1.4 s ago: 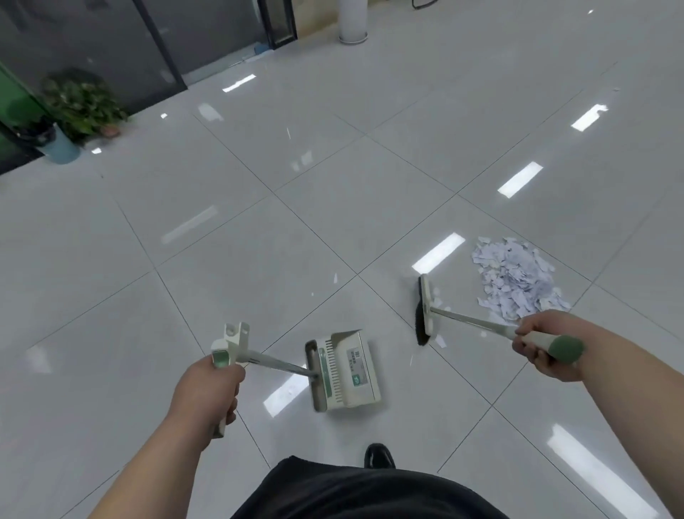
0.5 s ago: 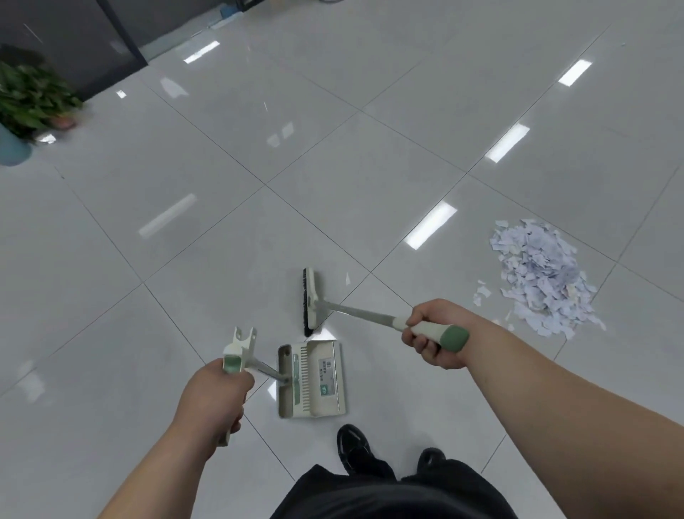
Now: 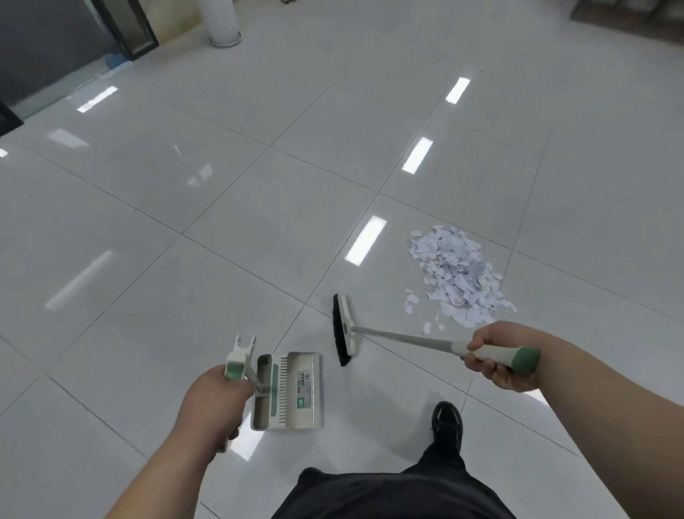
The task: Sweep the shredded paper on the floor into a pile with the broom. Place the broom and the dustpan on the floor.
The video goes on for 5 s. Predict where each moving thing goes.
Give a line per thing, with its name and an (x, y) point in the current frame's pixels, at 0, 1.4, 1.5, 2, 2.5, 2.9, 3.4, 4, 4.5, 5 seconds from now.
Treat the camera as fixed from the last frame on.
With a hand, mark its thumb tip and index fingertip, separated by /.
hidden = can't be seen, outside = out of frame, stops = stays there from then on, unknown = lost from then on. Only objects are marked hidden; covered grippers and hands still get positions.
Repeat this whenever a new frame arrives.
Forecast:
white and green broom: (417, 340) (562, 256) (547, 248) (489, 184) (440, 149) (397, 155) (401, 165) (393, 174) (391, 181) (391, 181)
long-handled dustpan: (286, 392) (477, 246) (467, 242) (424, 237) (414, 245) (409, 240) (411, 250) (407, 241) (469, 250) (523, 277)
left hand: (238, 391)/(239, 394) (418, 239)/(419, 241) (414, 237)/(416, 241) (407, 228)/(404, 232) (399, 232)/(398, 236) (399, 233)/(401, 234) (400, 235)/(400, 236) (398, 227)/(390, 233) (416, 233)/(391, 231) (383, 257)/(356, 263)
right hand: (474, 362)/(468, 365) (639, 250)/(623, 259) (622, 233)/(591, 248) (545, 127)/(516, 138) (447, 79)/(454, 88) (387, 67)/(399, 81) (396, 99)/(402, 108) (400, 121)/(392, 113) (477, 171)/(469, 178) (455, 201)/(441, 210)

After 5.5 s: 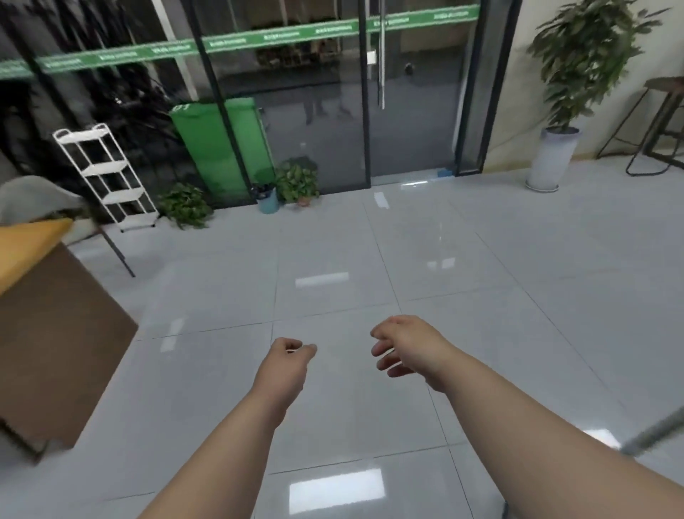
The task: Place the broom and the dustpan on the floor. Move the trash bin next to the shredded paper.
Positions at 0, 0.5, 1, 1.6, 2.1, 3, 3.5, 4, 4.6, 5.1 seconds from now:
teal trash bin with black liner: (266, 198) (266, 198) (266, 198) (266, 198) (266, 198) (266, 198) (266, 198) (268, 197) (268, 200) (261, 159)
left hand: (310, 344)/(305, 347) (229, 220)/(230, 230) (247, 130)/(248, 137) (230, 128)/(231, 133) (238, 123)/(239, 128) (238, 136)/(238, 140) (246, 162)/(244, 161) (257, 190)/(257, 190) (255, 192)/(256, 192) (241, 145)/(242, 145)
right hand: (380, 334)/(374, 339) (271, 210)/(270, 216) (278, 125)/(276, 132) (255, 125)/(254, 131) (259, 121)/(259, 126) (256, 132)/(256, 135) (262, 158)/(261, 158) (271, 179)/(275, 179) (275, 184)/(274, 184) (266, 142)/(266, 142)

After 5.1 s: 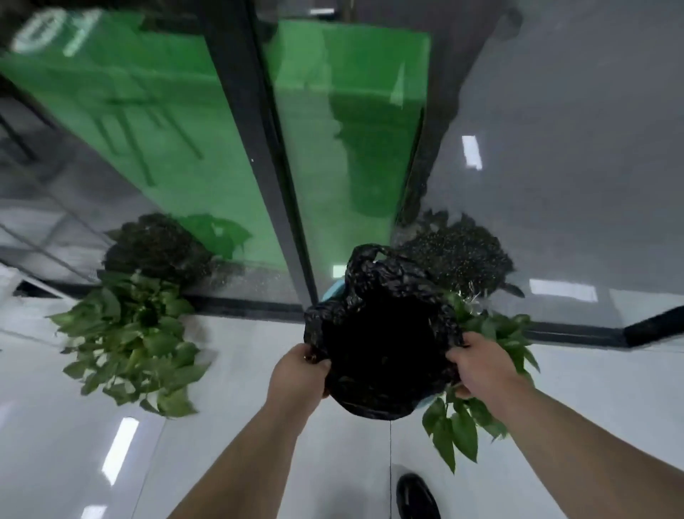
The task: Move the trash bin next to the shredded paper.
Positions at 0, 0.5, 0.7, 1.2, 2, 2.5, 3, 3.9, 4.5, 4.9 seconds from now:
teal trash bin with black liner: (383, 334) outside hidden hidden hidden hidden hidden hidden hidden hidden
left hand: (323, 367)/(328, 361) outside unknown

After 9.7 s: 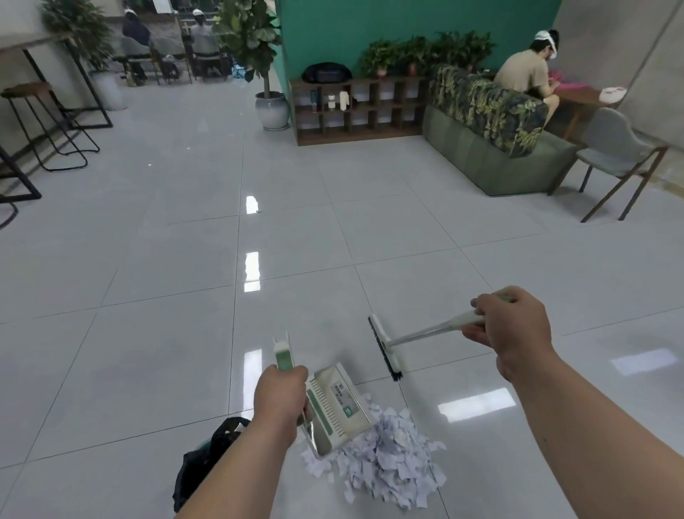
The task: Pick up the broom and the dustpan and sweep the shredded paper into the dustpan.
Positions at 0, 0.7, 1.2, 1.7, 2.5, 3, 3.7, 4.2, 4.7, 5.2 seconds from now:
white and green broom: (433, 331) (438, 222) (353, 170) (316, 146) (290, 159) (289, 168) (287, 208) (333, 246) (367, 262) (348, 272)
long-handled dustpan: (335, 409) (365, 307) (331, 251) (305, 232) (296, 238) (301, 241) (349, 293) (399, 322) (428, 321) (410, 318)
left hand: (299, 379)/(299, 379) (367, 248)/(369, 250) (319, 197)/(321, 199) (297, 177)/(300, 175) (290, 187)/(292, 188) (298, 192)/(298, 194) (359, 231)/(360, 229) (430, 268)/(428, 269) (474, 273)/(473, 272) (453, 266)/(452, 267)
right hand: (480, 311)/(478, 309) (463, 210)/(454, 204) (392, 173)/(386, 177) (336, 150)/(332, 151) (298, 160)/(297, 163) (302, 158)/(304, 162) (296, 183)/(298, 188) (344, 228)/(346, 228) (372, 233)/(373, 237) (355, 243)/(355, 243)

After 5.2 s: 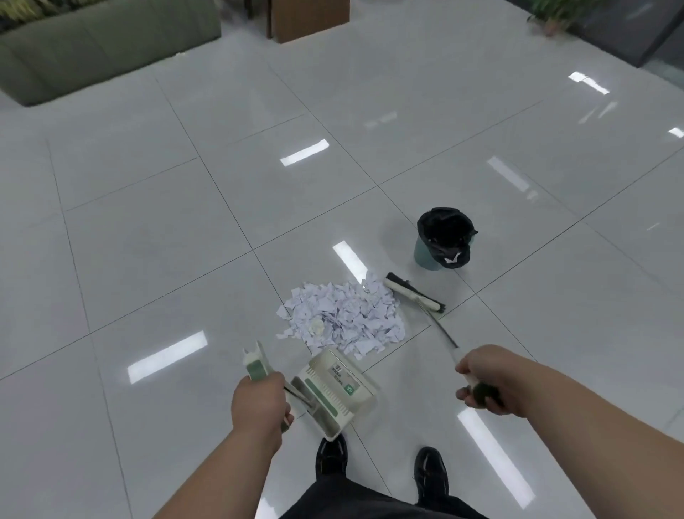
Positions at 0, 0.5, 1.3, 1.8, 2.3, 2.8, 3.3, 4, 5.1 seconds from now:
white and green broom: (444, 332) (514, 362) (536, 356) (543, 382) (560, 458) (478, 508) (456, 430) (451, 458) (639, 315)
long-handled dustpan: (332, 392) (412, 378) (413, 388) (413, 402) (400, 452) (369, 473) (337, 442) (338, 447) (557, 263)
pile of shredded white paper: (342, 317) (353, 318) (362, 328) (360, 336) (353, 346) (329, 364) (319, 360) (315, 372) (517, 320)
left hand: (276, 386)/(278, 383) (372, 379)/(371, 373) (367, 390)/(370, 388) (375, 389)/(372, 386) (360, 431)/(360, 428) (340, 441)/(342, 441) (301, 426)/(304, 424) (304, 426)/(306, 420) (488, 268)/(497, 265)
right hand: (466, 370)/(467, 377) (575, 398)/(572, 400) (597, 400)/(591, 394) (646, 402)/(628, 401) (625, 502)/(622, 507) outside (492, 494)/(502, 485) (559, 507)/(540, 483) outside

